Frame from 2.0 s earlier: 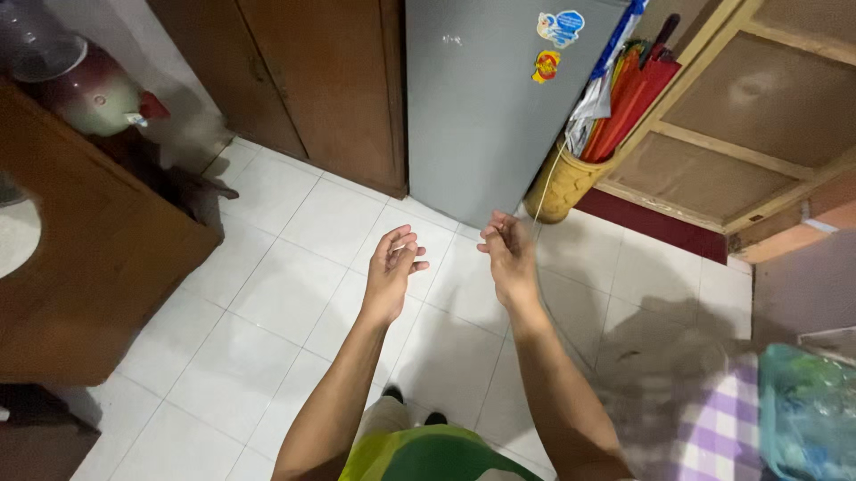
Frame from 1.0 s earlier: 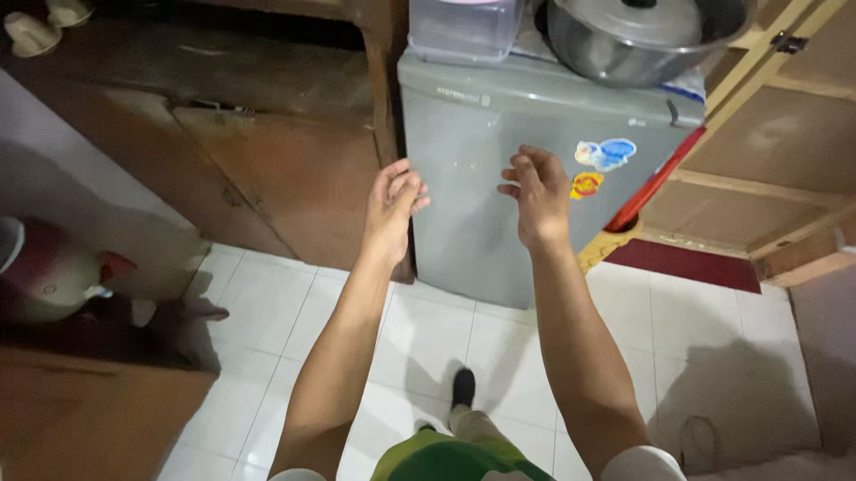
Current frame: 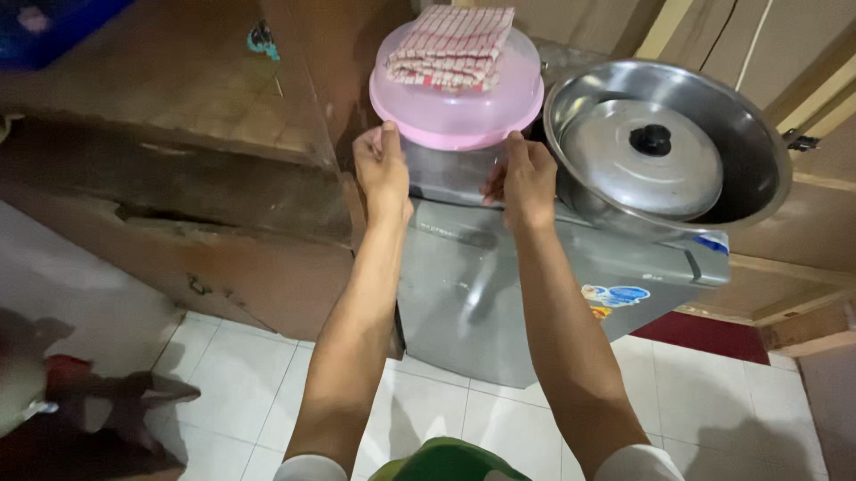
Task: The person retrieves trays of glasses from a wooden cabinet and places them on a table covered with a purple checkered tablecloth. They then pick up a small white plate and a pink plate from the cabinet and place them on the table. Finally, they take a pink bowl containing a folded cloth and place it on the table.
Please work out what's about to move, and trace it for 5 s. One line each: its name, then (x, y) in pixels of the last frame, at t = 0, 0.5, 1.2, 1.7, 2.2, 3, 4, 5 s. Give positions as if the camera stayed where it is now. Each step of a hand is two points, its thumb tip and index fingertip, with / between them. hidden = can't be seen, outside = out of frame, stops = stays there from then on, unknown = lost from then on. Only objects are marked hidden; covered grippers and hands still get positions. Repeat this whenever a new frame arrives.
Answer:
pink bowl with folded checkered cloth: (456, 79) (461, 89) (468, 85) (487, 112) (557, 335) outside outside hidden
left hand: (388, 122)/(387, 131) (395, 128)/(399, 145) (408, 130)/(408, 143) (413, 156)/(415, 173) (463, 331)/(462, 327) outside outside outside
right hand: (519, 132)/(502, 152) (519, 142)/(507, 164) (525, 134)/(516, 151) (553, 173)/(544, 186) (606, 402)/(602, 411) outside outside unknown

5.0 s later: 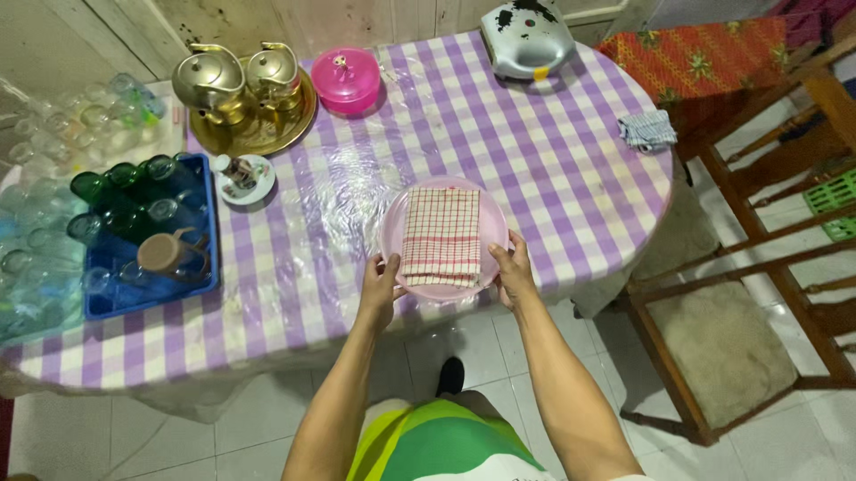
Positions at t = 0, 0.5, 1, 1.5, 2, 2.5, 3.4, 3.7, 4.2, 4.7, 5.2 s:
pink bowl with folded checkered cloth: (444, 239) (455, 190) (455, 144) (451, 111) (445, 109) (445, 106) (438, 87) stops
left hand: (394, 256)/(390, 254) (414, 203)/(406, 207) (419, 159)/(412, 164) (418, 129)/(414, 137) (418, 124)/(414, 132) (419, 119)/(418, 126) (417, 132)/(401, 141) (418, 153)/(403, 154) (391, 209)/(377, 212) (344, 358)/(330, 357) outside
right hand: (491, 246)/(505, 231) (498, 192)/(507, 181) (497, 144)/(499, 134) (488, 110)/(495, 101) (487, 106)/(491, 106) (486, 103)/(489, 103) (491, 119)/(497, 112) (482, 136)/(488, 126) (434, 172)/(432, 157) (369, 284)/(356, 267) (273, 425)/(255, 409)

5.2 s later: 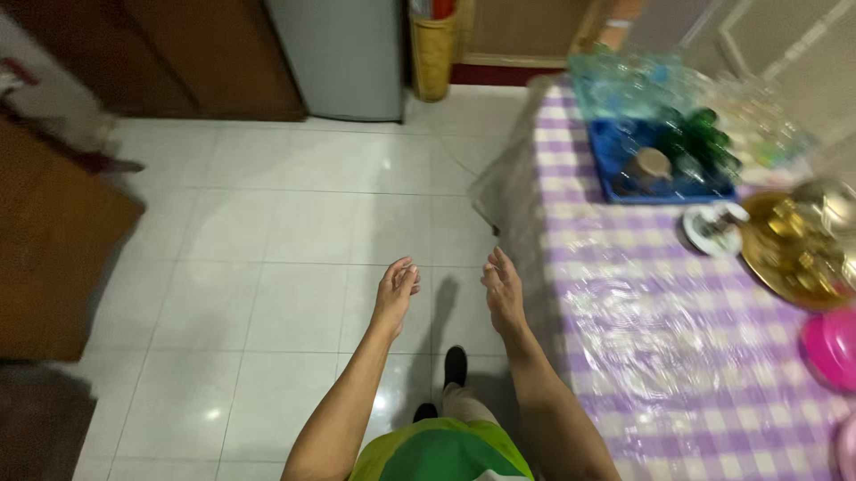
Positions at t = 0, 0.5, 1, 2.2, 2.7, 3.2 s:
left hand: (413, 268)/(412, 261) (376, 214)/(373, 209) (360, 165)/(362, 164) outside outside outside
right hand: (488, 266)/(496, 251) (442, 197)/(442, 187) (423, 142)/(421, 141) outside outside outside

